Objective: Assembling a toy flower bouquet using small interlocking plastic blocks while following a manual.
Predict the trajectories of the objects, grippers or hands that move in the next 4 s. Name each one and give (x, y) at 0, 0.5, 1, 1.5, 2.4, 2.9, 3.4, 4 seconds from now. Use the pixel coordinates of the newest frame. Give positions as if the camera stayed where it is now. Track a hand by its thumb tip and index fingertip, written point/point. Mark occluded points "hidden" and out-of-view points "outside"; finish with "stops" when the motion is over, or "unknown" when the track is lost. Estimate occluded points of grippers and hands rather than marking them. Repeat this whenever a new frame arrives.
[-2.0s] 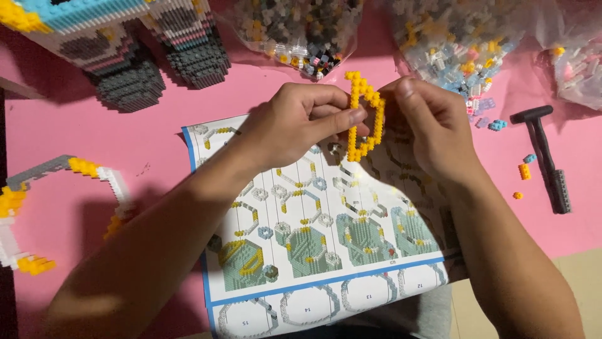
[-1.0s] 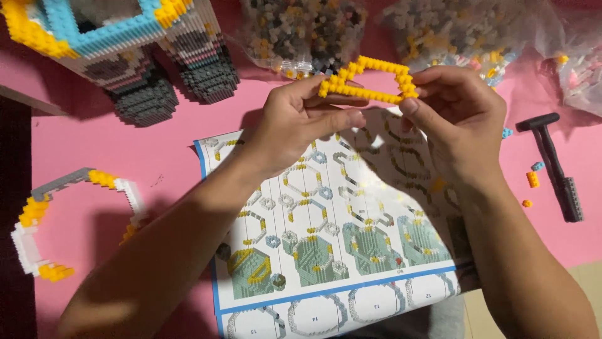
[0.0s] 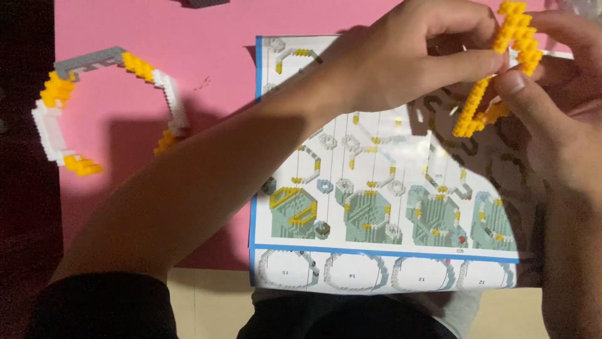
yellow block loop: (499, 71) (485, 87) (480, 79) (483, 82) outside (536, 38) (499, 42) (491, 34)
left hand: (503, 64)/(471, 78) (518, 42)/(492, 51) (503, 52)/(501, 37) (503, 43)/(512, 52) (528, 94)/(580, 60) (522, 15)/outside outside outside
right hand: (501, 77)/(531, 22) (490, 77)/(510, 39) (520, 59)/(512, 37) outside (598, 66)/(601, 60) outside outside outside

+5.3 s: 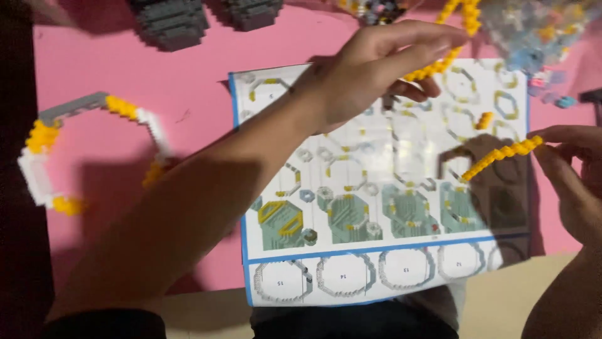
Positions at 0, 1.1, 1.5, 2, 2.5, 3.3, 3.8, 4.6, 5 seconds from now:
yellow block loop: (450, 40) (460, 41) (461, 56) (464, 62) (469, 61) (464, 39) (463, 50) (448, 64) (415, 56)
curved yellow block strip: (503, 153) (431, 70) (428, 75) (428, 75) (429, 76) (428, 71) (444, 65) (471, 90) (472, 93)
left hand: (440, 47)/(470, 33) (454, 81)/(449, 74) (450, 86)/(448, 77) (452, 89)/(453, 84) (451, 86)/(458, 83) (447, 82)/(453, 70) (451, 74)/(461, 54) (440, 69)/(457, 52) (425, 41)/(431, 46)
right hand: (541, 146)/(544, 134) (470, 79)/(472, 78) (460, 88)/(464, 89) (463, 89)/(467, 90) (461, 85)/(470, 79) (454, 96)/(455, 89) (460, 86)/(468, 83) (494, 83)/(497, 80) (489, 85)/(496, 83)

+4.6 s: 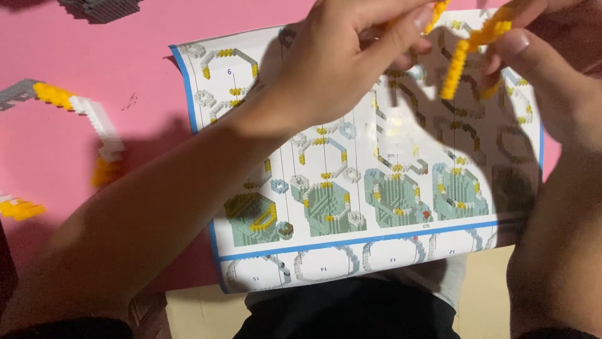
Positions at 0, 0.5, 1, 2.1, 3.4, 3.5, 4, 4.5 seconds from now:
yellow block loop: (436, 13) (389, 4) hidden (341, 53) (285, 37) (283, 48) (307, 70) (297, 72)
curved yellow block strip: (470, 47) (472, 50) (478, 31) hidden (482, 42) stops
left hand: (425, 21)/outside outside unknown
right hand: (500, 36)/(505, 32) (495, 39)/(504, 36) (499, 23)/outside (385, 23)/(398, 59) outside outside outside outside

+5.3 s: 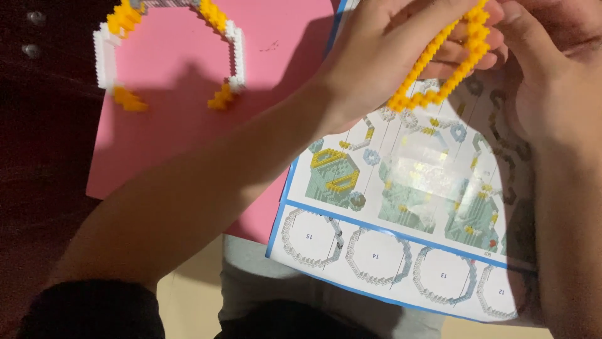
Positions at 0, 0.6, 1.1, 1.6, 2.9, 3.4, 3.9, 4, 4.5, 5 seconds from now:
yellow block loop: (444, 58) (425, 68) (429, 66) (439, 60) (429, 45) (444, 71) (459, 97) (454, 108) (456, 121) (449, 128)
gray block strip: hidden hidden hidden hidden outside outside (585, 94) (566, 67) outside outside
left hand: outside/(500, 15) (455, 5)/(481, 23) (438, 31)/(474, 32) (456, 17)/(475, 41) outside unknown
right hand: (498, 2)/(491, 4) (491, 10)/(493, 15) (504, 12)/(528, 35) (495, 22)/(516, 40) outside unknown

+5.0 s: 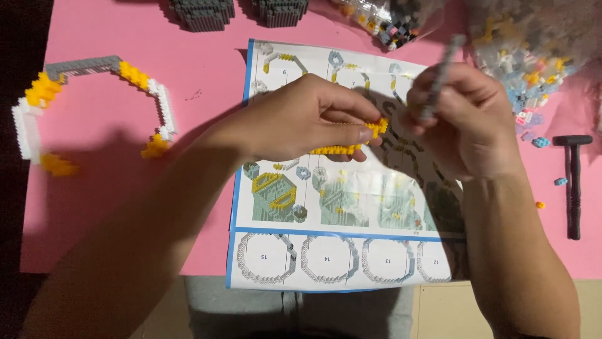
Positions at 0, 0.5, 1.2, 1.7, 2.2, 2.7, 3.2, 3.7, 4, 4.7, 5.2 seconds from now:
yellow block loop: (353, 139) (343, 147) (346, 145) (347, 145) (344, 141) (333, 170) (345, 158) (339, 140) (341, 132) (344, 133) (357, 133)
gray block strip: (442, 77) (389, 93) (391, 92) (390, 93) (390, 90) (373, 100) (365, 85) (355, 68) (349, 58) (351, 63) (348, 65)
left hand: (369, 140)/(384, 122) (363, 141)/(314, 129) (364, 140)/(332, 150) (364, 139)/(363, 151) (365, 142)/(370, 132) (377, 154)/(348, 158) (385, 135)/(364, 143) (380, 108)/(368, 118) (373, 94)/(369, 97) stops
right hand: (435, 100)/(425, 90) (386, 105)/(392, 99) (389, 105)/(391, 100) (387, 103)/(392, 99) (389, 107)/(394, 105) (377, 120)/(376, 113) (380, 110)/(371, 104) (380, 120)/(364, 96) (377, 124)/(368, 128) (378, 122)/(366, 128) (390, 105)/(381, 114)

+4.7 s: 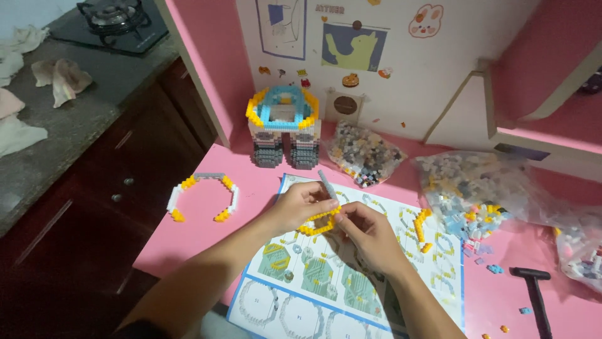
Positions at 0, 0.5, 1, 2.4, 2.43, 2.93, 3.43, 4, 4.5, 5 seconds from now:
yellow block loop: (320, 221) (330, 224) (348, 225) (361, 235) (360, 235) (360, 242) (357, 246) (352, 241) (354, 274) (355, 277)
curved yellow block strip: (420, 224) (420, 224) (420, 224) (420, 224) (420, 224) (420, 224) (420, 224) (420, 224) (420, 224) (377, 210)
gray block strip: (327, 186) (324, 187) (322, 196) (336, 200) (336, 201) (335, 205) (333, 206) (337, 209) (342, 234) (330, 233)
left hand: (336, 203)/(338, 201) (337, 204)/(337, 202) (326, 201)/(337, 198) (328, 202)/(328, 203) (328, 202)/(328, 204) (329, 206)/(330, 209) (327, 207)/(331, 209) (329, 204)/(332, 208) (337, 228)/(318, 230) (326, 197)/(334, 185)
right hand: (336, 216)/(332, 220) (346, 209)/(343, 214) (358, 207)/(355, 209) (361, 206)/(359, 207) (360, 206)/(359, 208) (359, 210)/(355, 212) (353, 210)/(354, 213) (442, 190)/(447, 210) (463, 244)/(462, 237) (392, 225)/(393, 226)

